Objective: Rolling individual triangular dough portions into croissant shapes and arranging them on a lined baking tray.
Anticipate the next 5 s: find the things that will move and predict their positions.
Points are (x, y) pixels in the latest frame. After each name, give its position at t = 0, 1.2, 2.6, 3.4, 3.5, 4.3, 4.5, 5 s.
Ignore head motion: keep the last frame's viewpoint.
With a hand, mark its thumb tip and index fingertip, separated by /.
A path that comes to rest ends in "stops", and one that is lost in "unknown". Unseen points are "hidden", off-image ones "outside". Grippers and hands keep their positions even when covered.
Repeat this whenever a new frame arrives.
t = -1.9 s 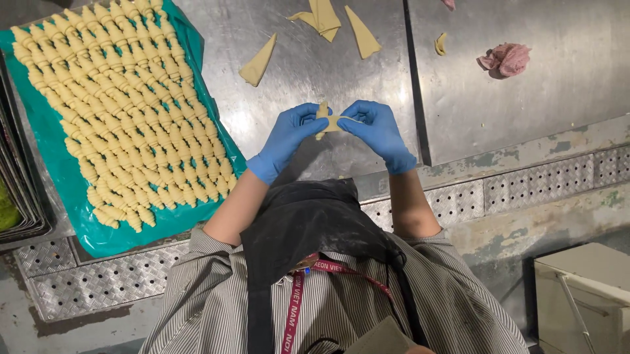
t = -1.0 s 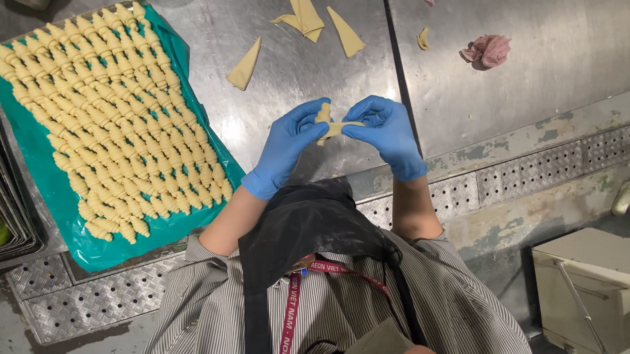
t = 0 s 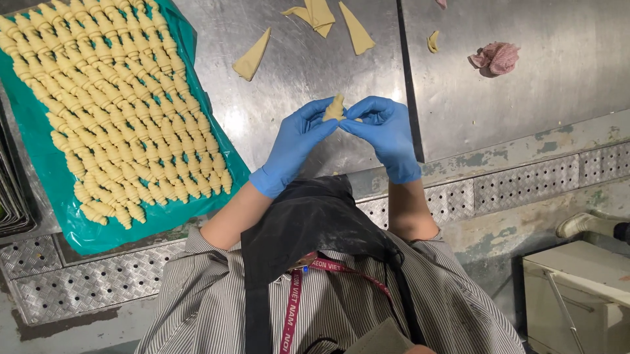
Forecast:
rolled croissant dough piece: (335, 110) (205, 156) (156, 213) stops
croissant dough triangle: (358, 32) (358, 32) (359, 44) (303, 134) (304, 131) (303, 130) (301, 131) (296, 134)
left hand: (333, 123)/(334, 101) (204, 156)/(222, 134) (223, 140)/(217, 134) (308, 138)/(313, 139) (308, 143)/(311, 148) (311, 159)/(315, 162) (310, 159)/(313, 165) (306, 163)/(287, 170)
right hand: (345, 124)/(349, 116) (234, 144)/(234, 131) (366, 51)/(374, 46) (300, 127)/(294, 129) (299, 120)/(294, 122) (295, 82)/(291, 83) (291, 80)/(288, 83) (297, 95)/(296, 85)

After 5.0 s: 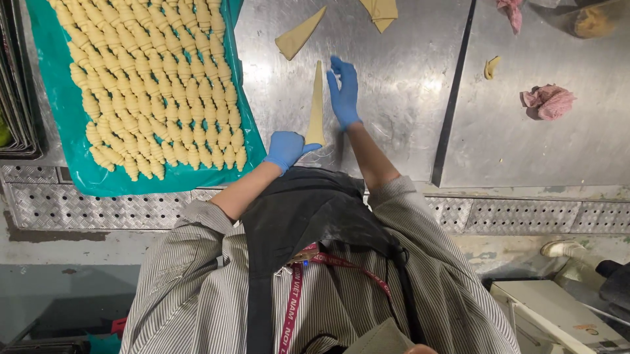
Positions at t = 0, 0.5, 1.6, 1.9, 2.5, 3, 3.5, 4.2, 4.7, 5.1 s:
croissant dough triangle: (316, 113) (316, 105) (317, 104) (317, 99) (316, 103) (317, 100) (336, 111) (369, 115) (383, 120) (375, 119)
left hand: (318, 146)/(296, 147) (312, 141)/(311, 136) (311, 130)/(309, 127) (311, 123)/(311, 119) (312, 131)/(320, 125) (322, 119)/(328, 107) (335, 114)/(335, 94) (363, 125)/(369, 101) (374, 130)/(379, 109) (369, 125)/(372, 101)
right hand: (328, 72)/(330, 60) (316, 139)/(318, 134) (316, 131)/(323, 124) (314, 126)/(320, 123) (324, 109)/(324, 108) (345, 104)/(339, 99) (350, 118)/(350, 118) (372, 123)/(374, 116) (383, 134)/(384, 124) (382, 136)/(387, 123)

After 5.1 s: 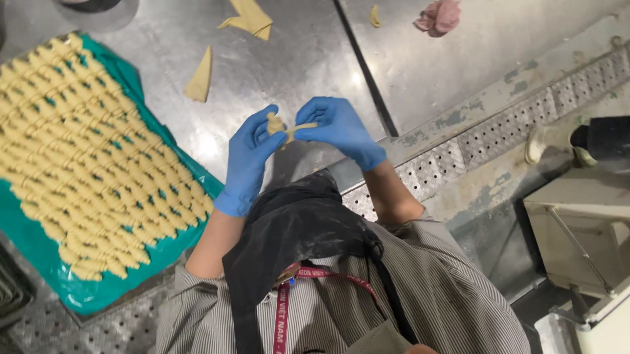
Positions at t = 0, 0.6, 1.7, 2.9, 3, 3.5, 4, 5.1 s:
croissant dough triangle: (278, 127) (278, 130) (279, 128) (223, 167) (221, 177) (142, 249) (141, 245) hidden
left hand: (279, 134)/(274, 113) (262, 125)/(274, 113) (276, 138)/(279, 114) (207, 175)/(225, 155) (205, 183)/(225, 164) (150, 244)/(136, 254) (151, 240)/(145, 252) (360, 144)/(359, 142)
right hand: (296, 138)/(296, 125) (300, 130)/(299, 119) (294, 135)/(291, 123) (236, 165)/(238, 154) (230, 176)/(235, 163) (229, 161)/(238, 160) (231, 154)/(239, 156) (376, 185)/(375, 177)

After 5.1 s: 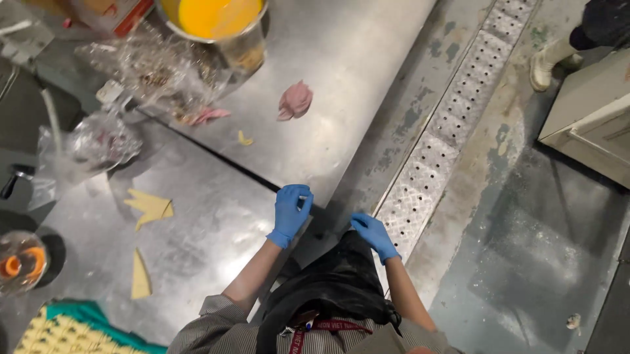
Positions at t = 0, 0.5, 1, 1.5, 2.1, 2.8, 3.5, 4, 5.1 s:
teal plastic sheet: hidden hidden hidden outside outside outside (384, 82) (363, 195) (375, 317)
left hand: (307, 196)/(306, 194) (345, 158)/(348, 137) (398, 98)/(389, 73) (368, 53)/(347, 46) (356, 79)/(335, 79) (345, 94)/(326, 97) (412, 85)/(373, 107) (376, 208)/(381, 209) (358, 350)/(356, 350)
right hand: (352, 224)/(352, 216) (421, 224)/(421, 215) (444, 132)/(444, 128) (413, 20)/(413, 16) outside outside (354, 80)/(350, 73) (345, 170)/(341, 171) (375, 226)/(373, 222)

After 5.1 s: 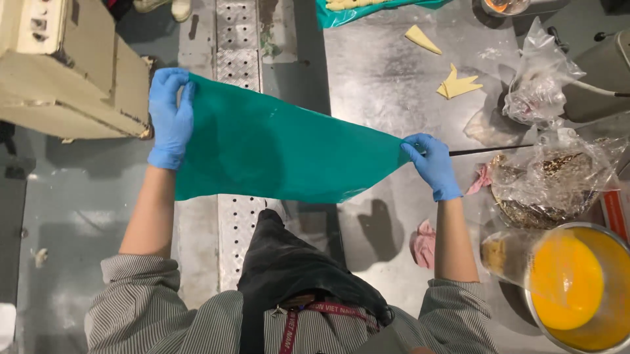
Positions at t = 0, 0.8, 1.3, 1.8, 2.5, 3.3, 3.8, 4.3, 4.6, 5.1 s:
teal plastic sheet: (281, 148) (262, 98) (325, 20) outside outside outside outside (406, 35) stops
flat dough triangle: (421, 39) (421, 39) (421, 39) (421, 39) (421, 39) (421, 39) (421, 39) (421, 39) (500, 144) (472, 137)
flat dough triangle: (463, 88) (463, 88) (463, 88) (463, 88) (463, 88) (463, 88) (463, 88) (463, 88) (463, 88) (534, 154)
dough triangle with scrap strip: (456, 83) (456, 83) (456, 83) (456, 83) (456, 83) (456, 83) (456, 83) (456, 83) (456, 83) (524, 144)
left hand: (192, 85)/(191, 79) outside outside (229, 50)/(235, 58) (256, 46)/(254, 53) (259, 54)/(253, 64) (300, 72)/(299, 35) (383, 91)/(390, 77) (468, 109)/(477, 94) (456, 122)/(457, 107)
right hand: (403, 145)/(407, 141) (376, 123)/(376, 115) outside outside outside outside (297, 89)/(316, 57) (415, 164)/(424, 157) (447, 183)/(458, 178) (511, 150)/(509, 150)

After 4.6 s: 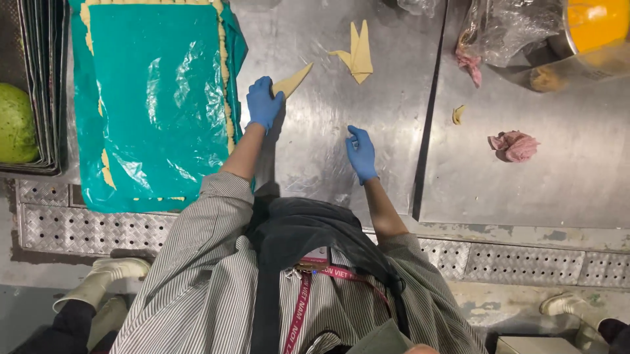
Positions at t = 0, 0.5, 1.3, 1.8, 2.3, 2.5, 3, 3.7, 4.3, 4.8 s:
flat dough triangle: (290, 83) (308, 99) (311, 66) (311, 66) (311, 66) (311, 66) (311, 66) (311, 66) (311, 66) hidden
flat dough triangle: (362, 51) (358, 53) (352, 113) (320, 145) (309, 162) (302, 159) (299, 166) (296, 158) (293, 153) (292, 149)
dough triangle with scrap strip: (353, 53) (348, 57) (346, 116) stops
left hand: (284, 91)/(274, 80) (307, 104)/(300, 97) (310, 153)/(310, 147) (322, 152)/(323, 143) (309, 172)/(311, 170) (304, 176)/(309, 175) (303, 182)/(303, 188) (300, 186)/(302, 190) (303, 178)/(290, 192) (288, 184)/(277, 181)
right hand: (348, 139)/(349, 126) (351, 70)/(356, 71) (353, 124)/(361, 120) (339, 134)/(328, 141) (308, 158)/(301, 154) (299, 161)/(294, 156) (293, 149)/(292, 149) (292, 110)/(287, 112) (288, 102)/(288, 101) (306, 150)/(304, 146)

